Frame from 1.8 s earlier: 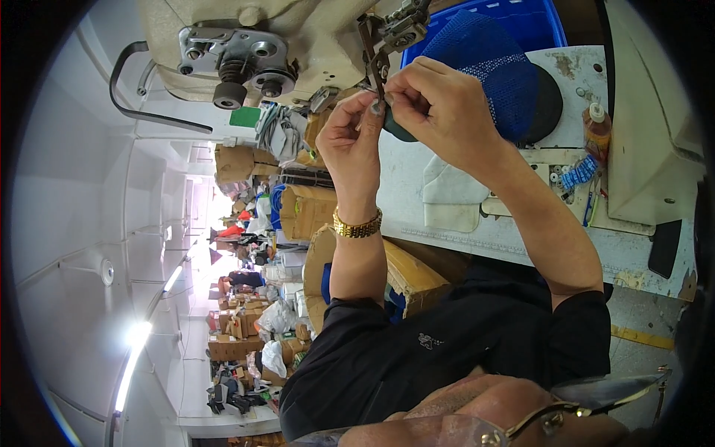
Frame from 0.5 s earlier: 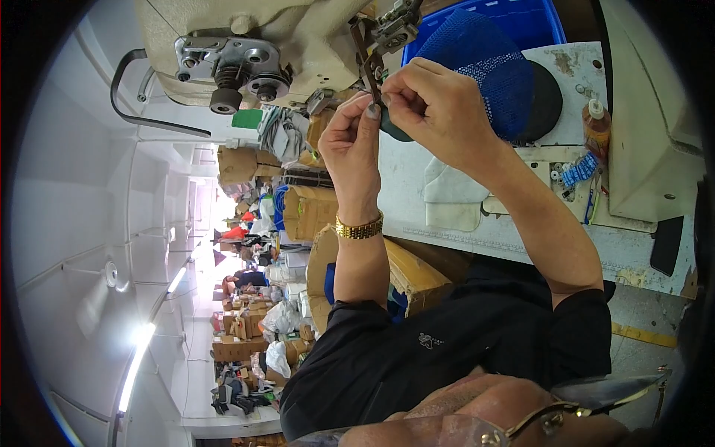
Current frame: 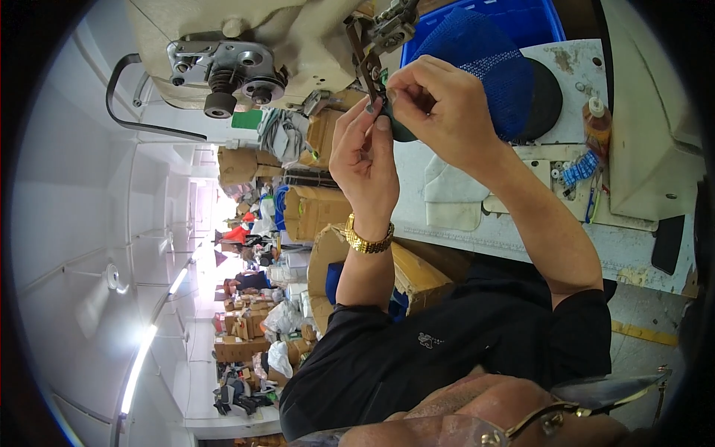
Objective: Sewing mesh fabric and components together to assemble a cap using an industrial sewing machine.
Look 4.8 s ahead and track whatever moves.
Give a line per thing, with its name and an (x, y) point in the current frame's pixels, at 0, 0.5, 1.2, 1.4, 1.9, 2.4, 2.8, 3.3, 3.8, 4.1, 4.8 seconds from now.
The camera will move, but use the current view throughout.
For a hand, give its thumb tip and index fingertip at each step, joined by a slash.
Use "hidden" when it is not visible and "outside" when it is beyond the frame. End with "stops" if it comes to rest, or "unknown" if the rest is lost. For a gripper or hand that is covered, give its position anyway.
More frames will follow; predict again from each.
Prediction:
thin sewing thread: (387, 92) (391, 90) (385, 95) (394, 85) (396, 91) (399, 84) (390, 93) (380, 97) stops
left hand: (380, 119)/(375, 102) (379, 93)/(369, 100) (376, 115)/(365, 111) (400, 111)/(373, 104) (378, 119)/(369, 119) (393, 102)/(377, 102) (365, 115)/(365, 116) (349, 114)/(334, 98) (371, 107)/(367, 93) stops

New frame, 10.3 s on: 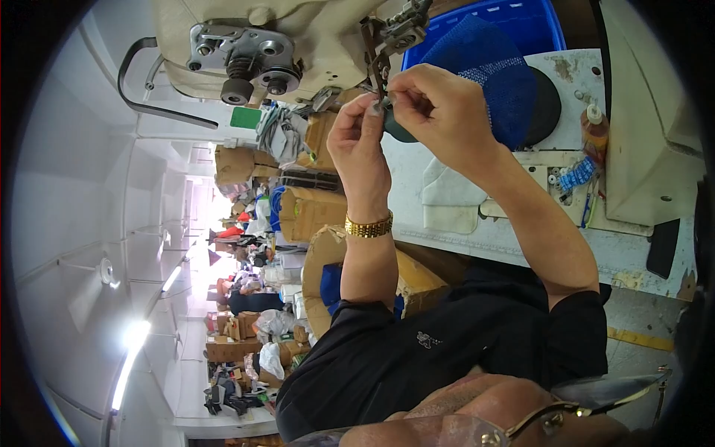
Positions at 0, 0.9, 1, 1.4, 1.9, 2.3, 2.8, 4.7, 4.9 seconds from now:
thin sewing thread: (389, 95) (413, 279) (396, 306) (373, 327) (461, 104) (413, 85) (394, 94) (385, 99) (389, 100)
left hand: (369, 106)/(369, 96) (397, 187)/(406, 183) (417, 187)/(426, 181) (480, 206)/(486, 204) (411, 139)/(408, 130) (393, 104)/(386, 87) (355, 119)/(350, 107) (375, 108)/(374, 95) (378, 107)/(377, 95)
right hand: (393, 98)/(399, 94) (420, 265)/(421, 259) (399, 328)/(399, 315) (373, 353)/(370, 332) (462, 81)/(463, 74) (422, 89)/(423, 81) (408, 97)/(404, 87) (396, 99)/(400, 92) (400, 102)/(402, 93)

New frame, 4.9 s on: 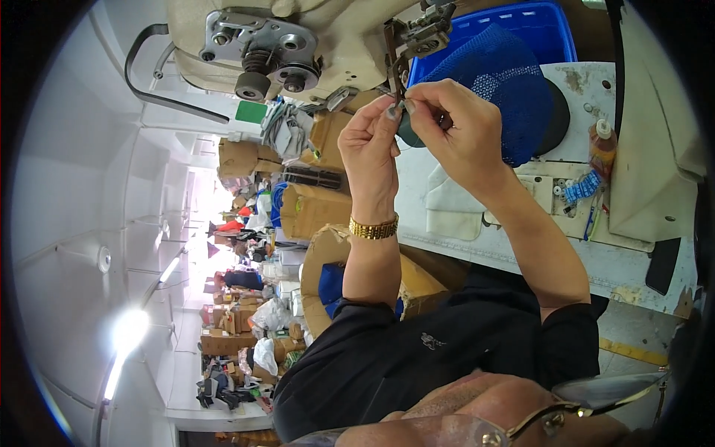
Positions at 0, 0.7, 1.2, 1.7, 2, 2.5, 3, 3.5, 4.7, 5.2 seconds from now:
thin sewing thread: (403, 103) (409, 95) (409, 96) (406, 97) (404, 99) (406, 97) (405, 101) (405, 98) (401, 99) (383, 95)
left hand: (390, 110)/(390, 97) (396, 100)/(398, 90) (400, 102)/(402, 91) (395, 102)/(397, 90) (393, 105)/(395, 93) (394, 105)/(396, 93) (394, 107)/(397, 94) (394, 105)/(395, 95) (391, 106)/(388, 101) (337, 111)/(340, 110)
right hand: (414, 106)/(418, 97) (414, 101)/(421, 94) (418, 96)/(419, 91) (416, 97)/(417, 91) (413, 98)/(415, 91) (415, 98)/(414, 92) (413, 101)/(415, 95) (412, 102)/(414, 92) (416, 100)/(412, 86) (432, 86)/(431, 68)

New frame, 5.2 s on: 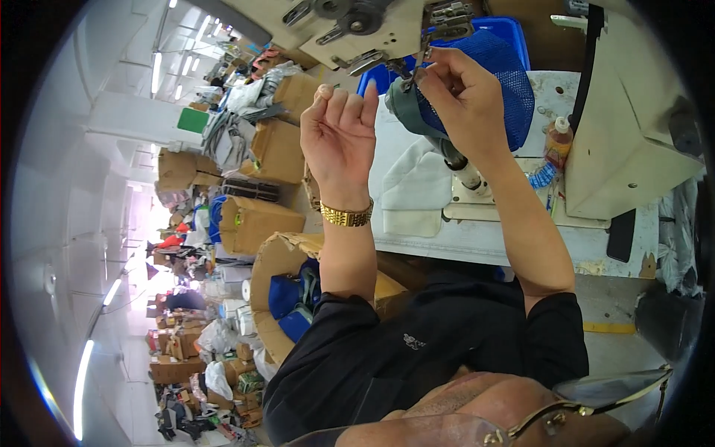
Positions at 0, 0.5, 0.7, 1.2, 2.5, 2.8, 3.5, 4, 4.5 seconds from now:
blue mesh cap with green band: (486, 85) (486, 85) (486, 85) (481, 89) (442, 96) (449, 97) (446, 99) (439, 101) (443, 107)
thin sewing thread: (369, 84) (401, 106) (408, 108) hidden hidden hidden hidden hidden hidden
left hand: (318, 97)/(323, 95) (382, 131)/(385, 133) (387, 131)/(389, 132) (437, 90)/(436, 63) (424, 122)/(412, 99) (426, 116)/(420, 92) (425, 115)/(425, 97) (424, 117)/(421, 102) (421, 116)/(422, 106)
right hand: (421, 77)/(421, 62) (471, 104)/(470, 84) (473, 132)/(471, 106) (454, 137)/(453, 116) (470, 131)/(465, 101) (469, 124)/(467, 96) (451, 87)/(459, 88) (444, 116)/(451, 107) (451, 102)/(459, 102)

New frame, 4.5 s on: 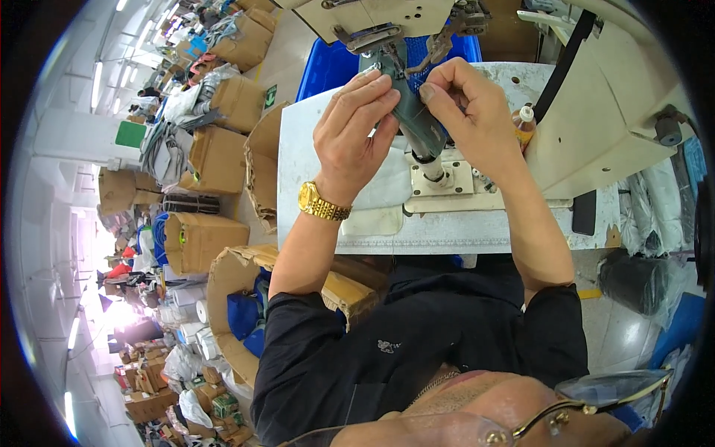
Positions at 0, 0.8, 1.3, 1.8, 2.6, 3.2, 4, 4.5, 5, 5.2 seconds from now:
blue mesh cap with green band: (418, 97) (418, 100) (435, 95) (453, 109) (462, 115) (461, 117) (461, 115) (459, 106) (458, 98) (455, 97)
right hand: (426, 93)/(433, 92) (428, 89)/(432, 89) (473, 60)/(467, 46) (494, 89)/(484, 98) (512, 118)/(503, 102) (509, 126)/(502, 106) (501, 128)/(499, 104) (499, 117)/(496, 94) (499, 108)/(495, 87) (498, 104)/(494, 84)

